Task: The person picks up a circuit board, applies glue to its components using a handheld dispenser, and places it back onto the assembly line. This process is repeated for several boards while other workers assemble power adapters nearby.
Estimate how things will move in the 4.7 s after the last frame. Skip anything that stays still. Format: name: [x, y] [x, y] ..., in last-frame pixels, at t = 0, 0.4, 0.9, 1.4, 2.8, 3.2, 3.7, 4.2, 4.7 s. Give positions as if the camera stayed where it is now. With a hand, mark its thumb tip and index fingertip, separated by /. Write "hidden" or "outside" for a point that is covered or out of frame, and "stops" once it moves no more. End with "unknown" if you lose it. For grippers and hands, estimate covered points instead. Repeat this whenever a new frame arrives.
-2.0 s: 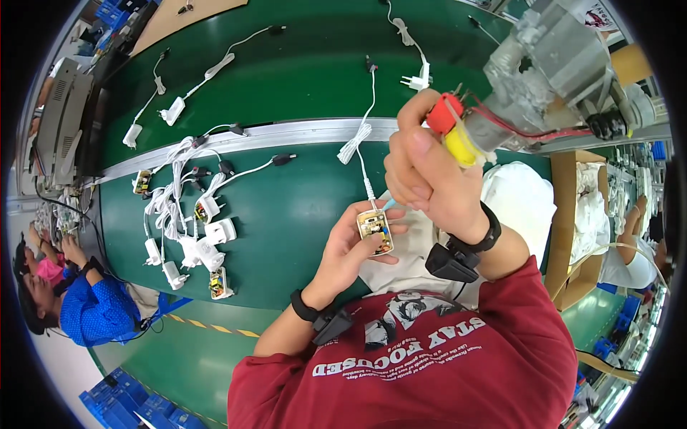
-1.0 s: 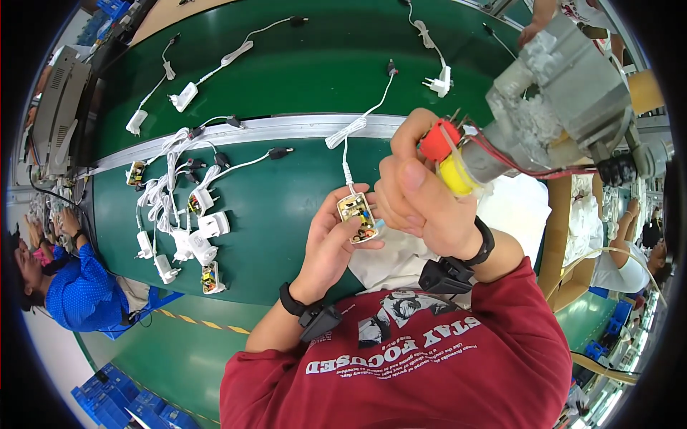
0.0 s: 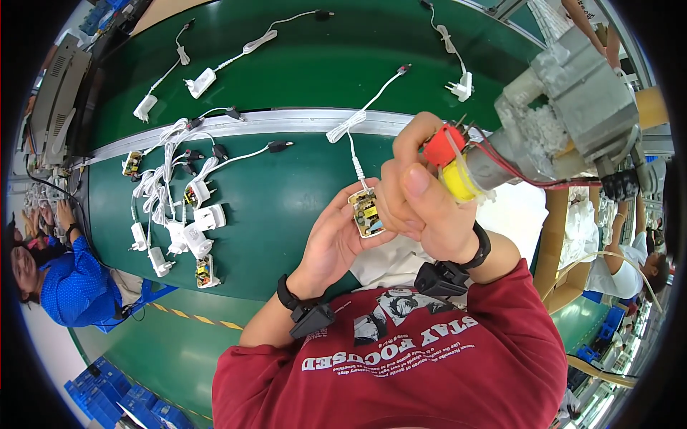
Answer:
glue dispenser with red switch and blue nozzle: [480, 169] [503, 151] [496, 148] hidden [511, 149] [507, 123] [506, 117] [512, 119] [504, 116]
white adapter with exposed circuit board: [368, 212] [372, 196] [331, 48] [368, 73] stops
white adapter with exposed circuit board: [201, 83] [201, 83] [201, 83] [230, 70] [339, 247] [318, 245] [311, 232] [316, 238] [323, 243]
left hand: [349, 200]/[374, 181] [363, 179]/[377, 157] [375, 77]/[375, 62] [261, 96]/[262, 87] [367, 220]/[374, 194] [360, 207]/[375, 184] [355, 199]/[368, 178] [352, 196]/[366, 177] [363, 205]/[375, 184]
right hand: [412, 173]/[406, 165] [448, 149]/[411, 128] [437, 145]/[409, 137] unknown

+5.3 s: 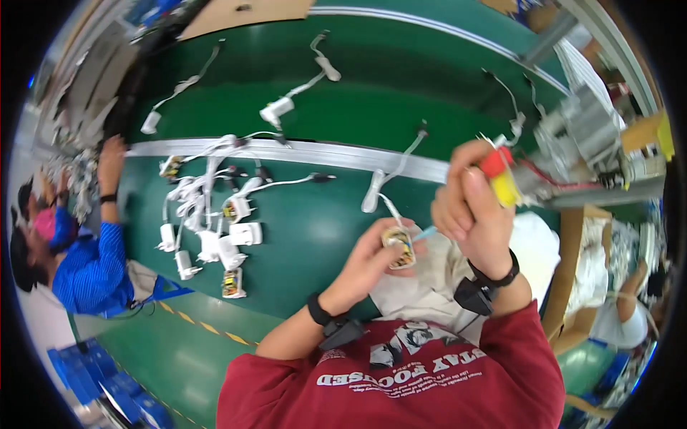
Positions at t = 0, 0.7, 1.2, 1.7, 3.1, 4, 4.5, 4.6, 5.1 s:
glue dispenser with red switch and blue nozzle: [523, 182] [516, 204] [515, 209] [512, 208] [534, 179] [517, 194] [513, 211] [515, 212] [513, 224]
white adapter with exposed circuit board: [398, 248] [402, 238] [407, 237] [407, 236] [462, 141] stops
white adapter with exposed circuit board: [276, 112] [276, 112] [276, 112] [276, 112] [391, 221] [416, 254] [403, 241] [403, 242] [409, 243]
left hand: [405, 249]/[414, 227] [396, 238]/[406, 215] [396, 233]/[410, 215] [397, 231]/[414, 215] [391, 214]/[387, 200] [410, 268]/[420, 239] [395, 249]/[406, 224] [395, 249]/[405, 225] [396, 245]/[412, 224]
right hand: [477, 163]/[461, 168] [466, 194]/[463, 198] [462, 202]/[461, 201] [463, 208]/[452, 194] [487, 163]/[470, 160] [469, 186]/[462, 189] [464, 207]/[460, 208] [463, 207]/[462, 207] [457, 222]/[456, 216]

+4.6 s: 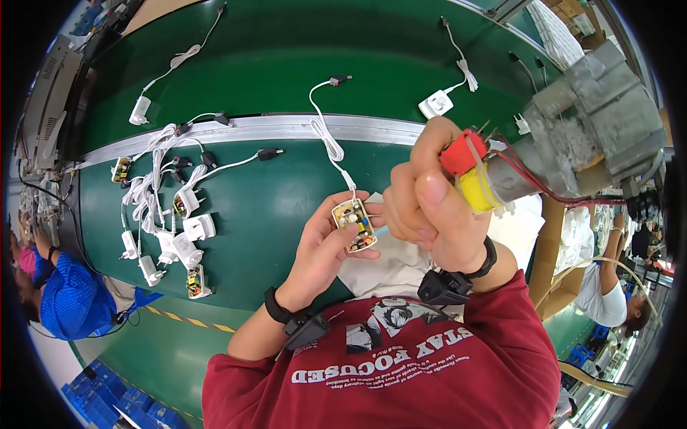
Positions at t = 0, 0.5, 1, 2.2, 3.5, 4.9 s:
glue dispenser with red switch and blue nozzle: [501, 180] [500, 198] [494, 187] [478, 163] [488, 168] [478, 204]
white adapter with exposed circuit board: [355, 225] [363, 225] [360, 221] [382, 89] stops
white adapter with exposed circuit board: [141, 110] [141, 110] [141, 110] [178, 84] [368, 253] [356, 237]
left hand: [354, 225]/[364, 194] [354, 220]/[372, 193] [358, 221]/[372, 191] [177, 94]/[166, 85] [370, 253]/[376, 217] [344, 225]/[363, 199]
right hand: [428, 179]/[427, 175] [421, 202]/[421, 188] [419, 172]/[406, 160] [405, 156]/[389, 158] [415, 164]/[416, 166] [409, 207]/[401, 187]

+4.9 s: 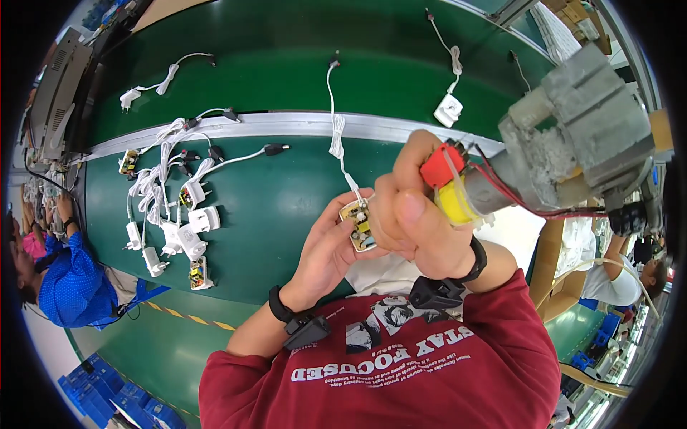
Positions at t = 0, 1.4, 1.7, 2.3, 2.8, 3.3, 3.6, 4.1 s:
glue dispenser with red switch and blue nozzle: [481, 191] [495, 134] [499, 119] [501, 122] [502, 115] [456, 115] [447, 148] [440, 150]
white adapter with exposed circuit board: [361, 226] [363, 70] stops
white adapter with exposed circuit board: [130, 98] [130, 98] [147, 90] [168, 82] [251, 70] [343, 233] stops
left hand: [349, 217]/[368, 192] [234, 205]/[224, 175] [130, 86]/[125, 74] [160, 86]/[157, 76] [263, 63]/[259, 77] [351, 232]/[358, 209] [353, 237]/[355, 207] [353, 241]/[357, 209]
right hand: [413, 191]/[405, 174] [434, 120]/[408, 124] [441, 107]/[419, 113] [445, 107]/[427, 115] [445, 101]/[423, 108] [391, 100]/[373, 112] [372, 143]/[378, 150] [366, 148]/[376, 152]

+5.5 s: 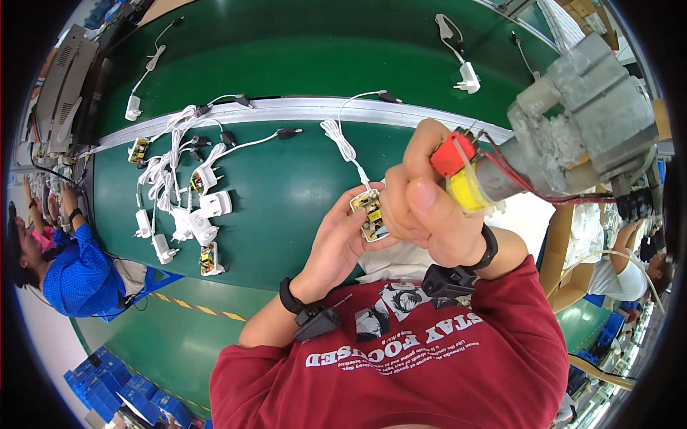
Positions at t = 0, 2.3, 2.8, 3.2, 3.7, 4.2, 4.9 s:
glue dispenser with red switch and blue nozzle: [491, 179] [481, 117] [471, 110] [458, 90] [468, 92] [445, 73] [429, 72]
white adapter with exposed circuit board: [370, 216] [407, 80] stops
white adapter with exposed circuit board: [138, 150] [113, 121] [286, 141] [355, 213] [336, 205] [323, 201] [325, 199]
left hand: [360, 207]/[379, 186] [106, 106]/[128, 94] [283, 135]/[285, 116] [356, 214]/[363, 193] [330, 202]/[345, 183] [320, 194]/[332, 174] [321, 190]/[331, 172]
right hand: [431, 171]/[409, 148] [418, 105]/[398, 116] [406, 103]/[391, 115] [394, 86]/[378, 98] [405, 81]/[388, 94] [382, 69]/[373, 83] [367, 77]/[360, 90]

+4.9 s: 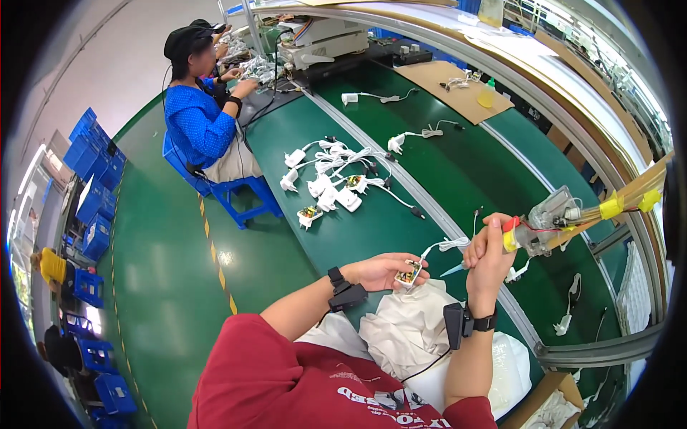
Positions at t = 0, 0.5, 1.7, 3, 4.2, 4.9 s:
glue dispenser with red switch and blue nozzle: [522, 236] [538, 246] [555, 252] [529, 249] [519, 246] [516, 241]
white adapter with exposed circuit board: [408, 275] [407, 243] [454, 275] [436, 284] [437, 271] [441, 272]
left hand: [413, 266]/[426, 266] [410, 253]/[411, 247] [458, 276]/[468, 270] [436, 287]/[455, 279] [437, 270]/[455, 264] [438, 265]/[459, 264]
right hand: [497, 219]/[490, 223] [516, 228]/[507, 230] [540, 236]/[528, 229] [505, 230]/[502, 235] [494, 229]/[493, 243] [490, 227]/[488, 237]

